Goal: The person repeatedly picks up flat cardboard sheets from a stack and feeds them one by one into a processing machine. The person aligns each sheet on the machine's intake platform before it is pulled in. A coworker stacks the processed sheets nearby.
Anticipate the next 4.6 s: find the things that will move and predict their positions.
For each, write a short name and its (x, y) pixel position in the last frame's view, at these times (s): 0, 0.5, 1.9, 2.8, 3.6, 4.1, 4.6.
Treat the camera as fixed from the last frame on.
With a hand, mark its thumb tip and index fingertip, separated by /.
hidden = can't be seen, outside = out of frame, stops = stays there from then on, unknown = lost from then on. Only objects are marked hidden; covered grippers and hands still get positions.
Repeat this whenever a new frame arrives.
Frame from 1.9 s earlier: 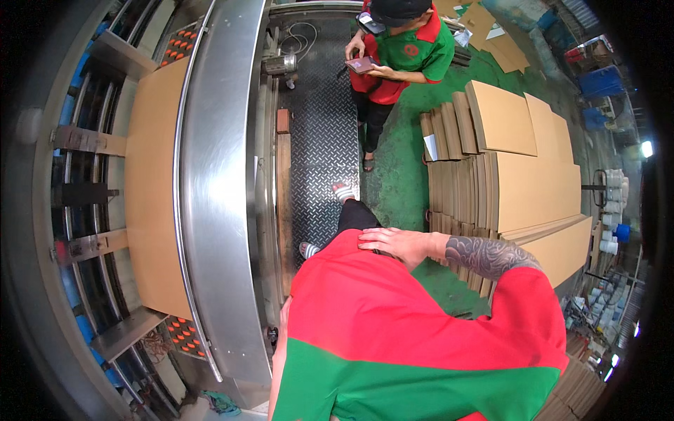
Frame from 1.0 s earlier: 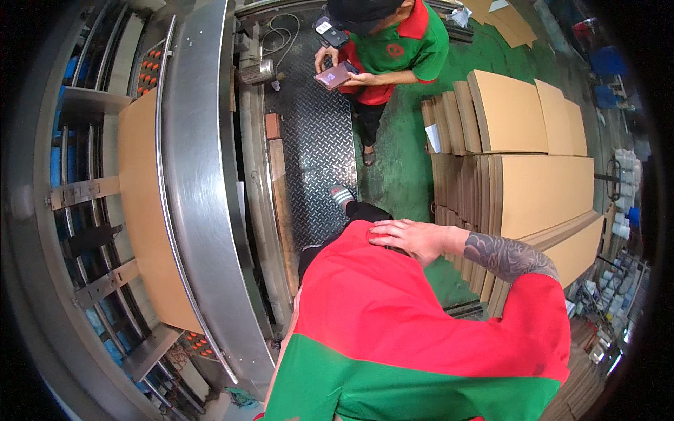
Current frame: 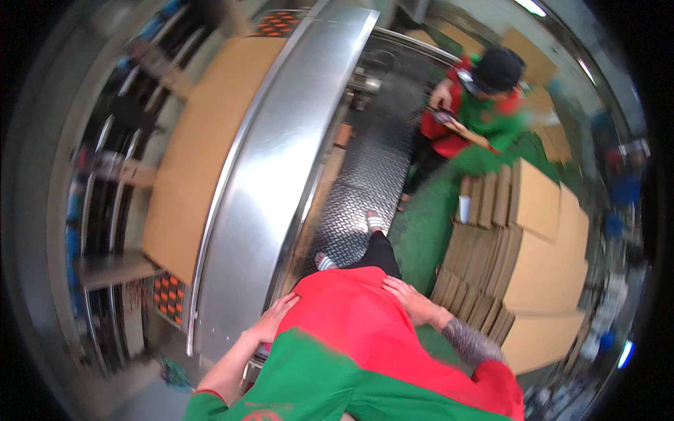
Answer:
bundle of brown cardboard sheets: (540, 339) (540, 339) (540, 339) (519, 341) (519, 341) (520, 326) (497, 318)
left hand: (298, 332)/(297, 298) (303, 355)/(285, 318) (302, 301)/(318, 274) (326, 322)/(335, 295) (318, 300)/(338, 280) (489, 282)/(475, 280) (468, 247)/(463, 250)
right hand: (396, 321)/(383, 286) (375, 308)/(355, 279) (401, 344)/(418, 332) (481, 378)/(466, 376) (487, 377)/(478, 370) (460, 340)/(459, 332) (460, 360)/(456, 353)

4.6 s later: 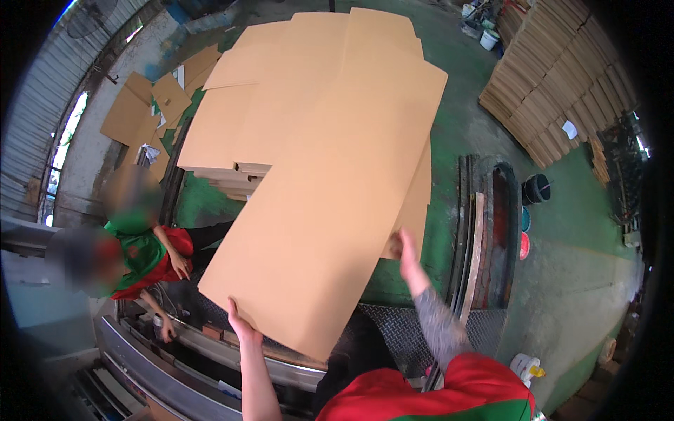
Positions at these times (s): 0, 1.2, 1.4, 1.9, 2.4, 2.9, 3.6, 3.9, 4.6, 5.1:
bundle of brown cardboard sheets: (332, 195) (173, 386) (116, 410) outside outside outside outside outside hidden outside
left hand: (229, 299)/(243, 289) outside outside outside outside outside outside outside outside outside
right hand: (402, 231)/(394, 234) (386, 193)/(338, 175) (236, 309)/(165, 285) outside outside (200, 413)/(206, 413) outside outside outside (167, 407)/(175, 398)

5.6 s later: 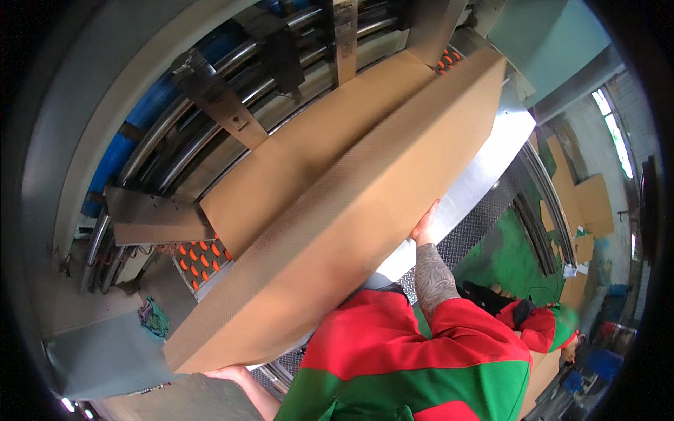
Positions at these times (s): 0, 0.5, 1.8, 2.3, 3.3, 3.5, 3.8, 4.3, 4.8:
bundle of brown cardboard sheets: (348, 221) (335, 211) (310, 165) (322, 157) (344, 144) (338, 147) (335, 148) (337, 158) (337, 158)
left hand: (200, 368)/(197, 349) (243, 323)/(250, 320) (228, 271)/(237, 266) (227, 268)/(237, 260) (296, 254)/(294, 256) (294, 257)/(286, 257) (290, 251)/(283, 248) (289, 257)/(284, 250) (305, 318)/(289, 299)
right hand: (440, 201)/(420, 193) (443, 190)/(434, 203) (397, 137)/(394, 148) (394, 143)/(391, 144) (394, 174)/(393, 172) (408, 156)/(395, 156) (407, 156)/(397, 153) (393, 177)/(393, 169) (391, 303)/(394, 292)

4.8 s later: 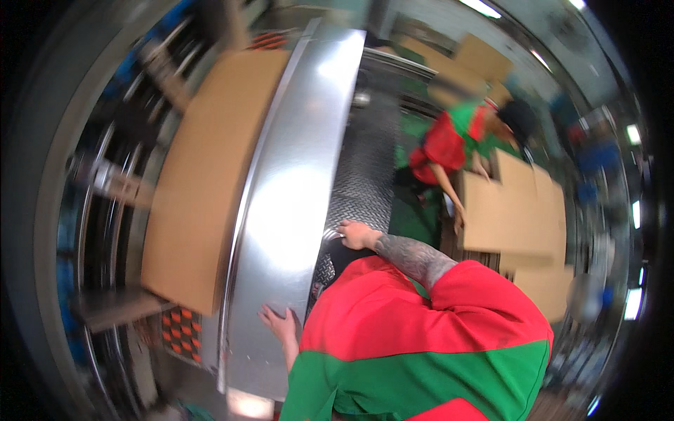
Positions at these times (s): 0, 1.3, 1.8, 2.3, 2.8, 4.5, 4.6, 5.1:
bundle of brown cardboard sheets: (484, 210) (484, 210) (484, 210) (484, 210) (484, 210) (247, 237) (243, 232) (242, 215)
left hand: (289, 310)/(263, 305) (295, 286)/(275, 276) (302, 286)/(272, 277) (311, 285)/(273, 275) (313, 268)/(279, 268) (223, 382)/(221, 363) (222, 384)/(220, 364) (218, 386)/(206, 360)
right hand: (343, 241)/(339, 232) (405, 273)/(406, 273) (408, 272)/(408, 272) (408, 285)/(408, 284) (408, 315)/(408, 313) (290, 207)/(278, 178) (273, 205)/(258, 177) (267, 197)/(223, 171)

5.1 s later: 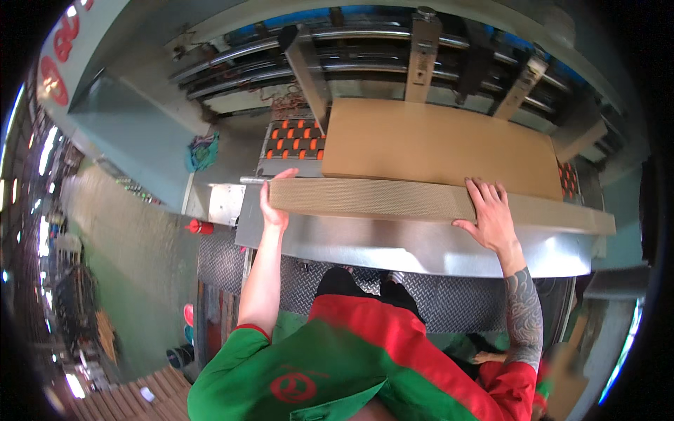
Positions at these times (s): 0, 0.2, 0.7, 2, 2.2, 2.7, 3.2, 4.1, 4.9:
bundle of brown cardboard sheets: (437, 202) (476, 211) (232, 284) (210, 224) (242, 217) (291, 214) (303, 212) (341, 214) (334, 209)
left hand: (261, 182)/(285, 170) (263, 186)/(286, 181) (258, 191)/(276, 182) (266, 183)/(277, 178) (174, 178)/(177, 172) (107, 171)/(106, 172) (160, 211)/(156, 212) (268, 274)/(266, 282) (268, 273)/(263, 280)
right hand: (455, 224)/(471, 180) (459, 223)/(475, 183) (446, 230)/(465, 185) (300, 220)/(298, 172) (298, 214)/(301, 175) (317, 205)/(322, 172) (325, 184)/(327, 159) (366, 190)/(366, 174) (339, 204)/(338, 169)

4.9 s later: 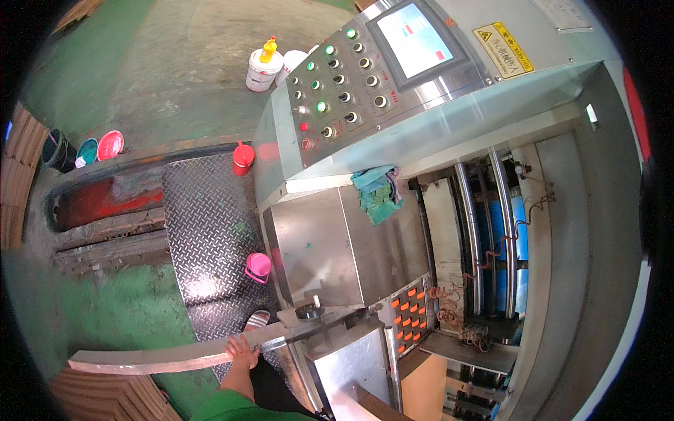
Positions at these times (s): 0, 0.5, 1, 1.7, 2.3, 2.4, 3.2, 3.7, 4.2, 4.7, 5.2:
bundle of brown cardboard sheets: (379, 407) outside outside outside outside stops
left hand: (261, 351)/(239, 336) (249, 343)/(232, 329) outside/(404, 413) outside/(433, 412) outside/(439, 416) outside/(441, 413) outside/(452, 410) (444, 416)/(449, 400) (446, 414)/(444, 399) outside/(441, 407) (440, 420)/(445, 400)

